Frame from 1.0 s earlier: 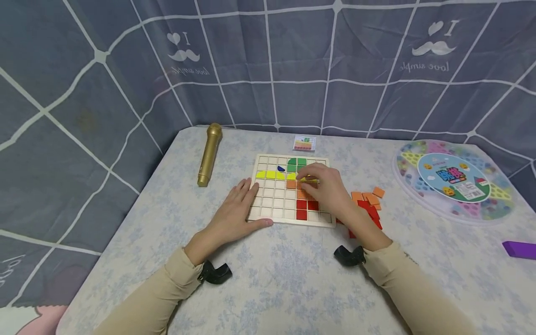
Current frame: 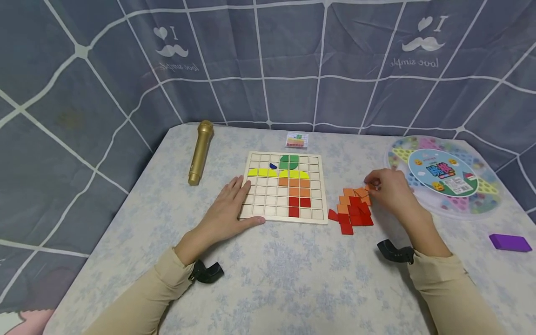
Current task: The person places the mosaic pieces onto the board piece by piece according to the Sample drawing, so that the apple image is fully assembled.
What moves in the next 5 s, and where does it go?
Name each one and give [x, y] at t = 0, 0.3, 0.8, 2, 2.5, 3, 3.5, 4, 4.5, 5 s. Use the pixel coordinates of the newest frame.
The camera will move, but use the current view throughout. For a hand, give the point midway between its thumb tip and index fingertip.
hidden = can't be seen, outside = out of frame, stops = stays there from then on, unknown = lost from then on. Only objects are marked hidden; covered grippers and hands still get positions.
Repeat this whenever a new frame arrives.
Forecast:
wooden mosaic grid board: [284, 187] [284, 187] [285, 187] hidden [299, 186] stops
orange square tile: [369, 187] [368, 186] [346, 183] [288, 183] stops
orange square tile: [360, 192] [360, 192] [360, 192] [360, 192] [360, 192] [360, 191] [361, 189] [350, 182] [318, 180] [277, 179]
right hand: [364, 186] [364, 185] [341, 181] [281, 183] [298, 185] [347, 184] [354, 189] [345, 179] [312, 178] [272, 178]

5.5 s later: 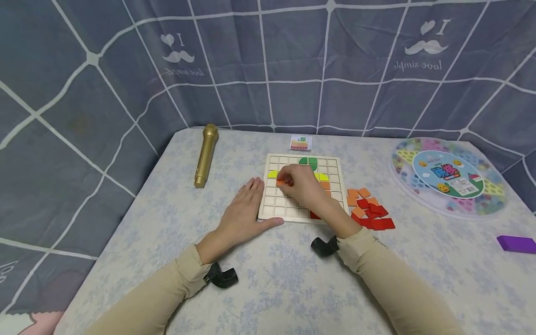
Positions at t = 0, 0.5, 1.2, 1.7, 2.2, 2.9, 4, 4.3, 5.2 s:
orange square tile: [364, 193] [364, 193] [364, 193] hidden hidden [365, 189] [285, 182] [273, 181] [272, 182]
right hand: [276, 183] [283, 185] [289, 188] [320, 190] [354, 189] [359, 188] [280, 183] [267, 181] [287, 185]

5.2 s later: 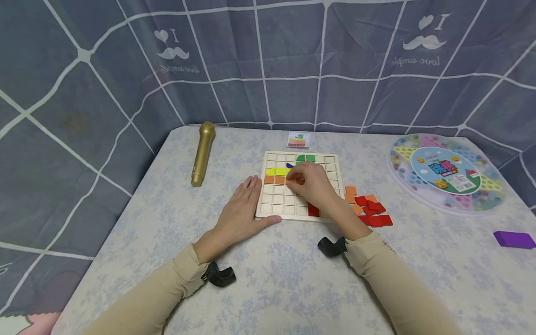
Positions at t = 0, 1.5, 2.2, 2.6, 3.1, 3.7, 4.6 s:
orange square tile: [351, 191] [351, 191] [353, 189] [335, 185] [293, 187] [269, 188] [268, 189]
right hand: [284, 183] [343, 190] [350, 190] [332, 186] [290, 187] [267, 188] [300, 188]

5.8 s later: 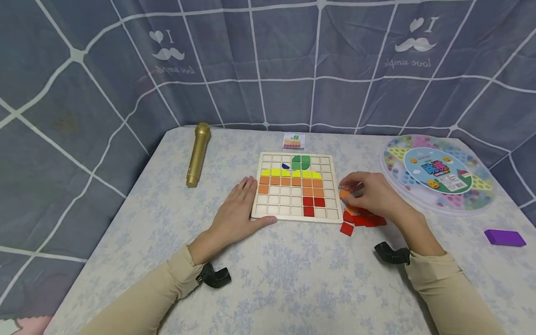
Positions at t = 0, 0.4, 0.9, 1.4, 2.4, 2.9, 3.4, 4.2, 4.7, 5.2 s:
orange square tile: [344, 195] [326, 188] [286, 188] [274, 191] stops
orange square tile: [351, 210] [351, 210] [351, 210] [351, 210] [350, 210] [350, 210] [351, 208] [310, 192] [287, 190] [286, 191]
right hand: [340, 194] [320, 189] [280, 189] [269, 193] [319, 194] [346, 205] [347, 210] [306, 193] [282, 192] [284, 194]

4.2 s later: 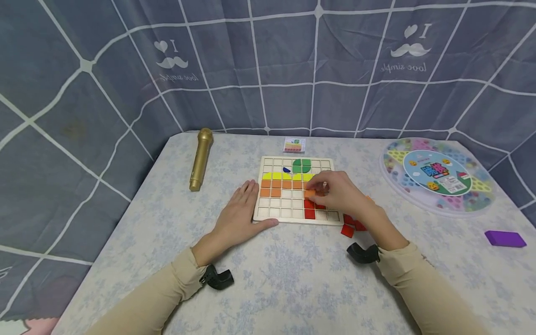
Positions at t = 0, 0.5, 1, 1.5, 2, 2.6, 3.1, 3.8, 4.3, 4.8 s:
orange square tile: [310, 194] [287, 193] stops
orange square tile: [367, 199] [367, 199] [367, 199] [367, 199] [366, 199] [366, 199] [364, 199] [346, 193] [302, 195] [298, 194]
right hand: [306, 195] [283, 195] [284, 196] [305, 195] [349, 192] [362, 200] [361, 200] [342, 194] [298, 195] [294, 196]

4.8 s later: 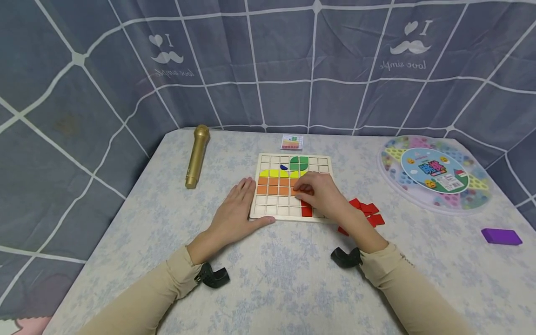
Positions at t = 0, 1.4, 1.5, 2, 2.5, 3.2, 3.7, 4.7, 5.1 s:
red square tile: [355, 203] [355, 203] [354, 202] [353, 200] [333, 195] [296, 198] stops
right hand: [291, 194] [345, 198] [348, 200] [344, 201] [325, 196] [288, 201] [294, 203] [359, 205] [360, 210]

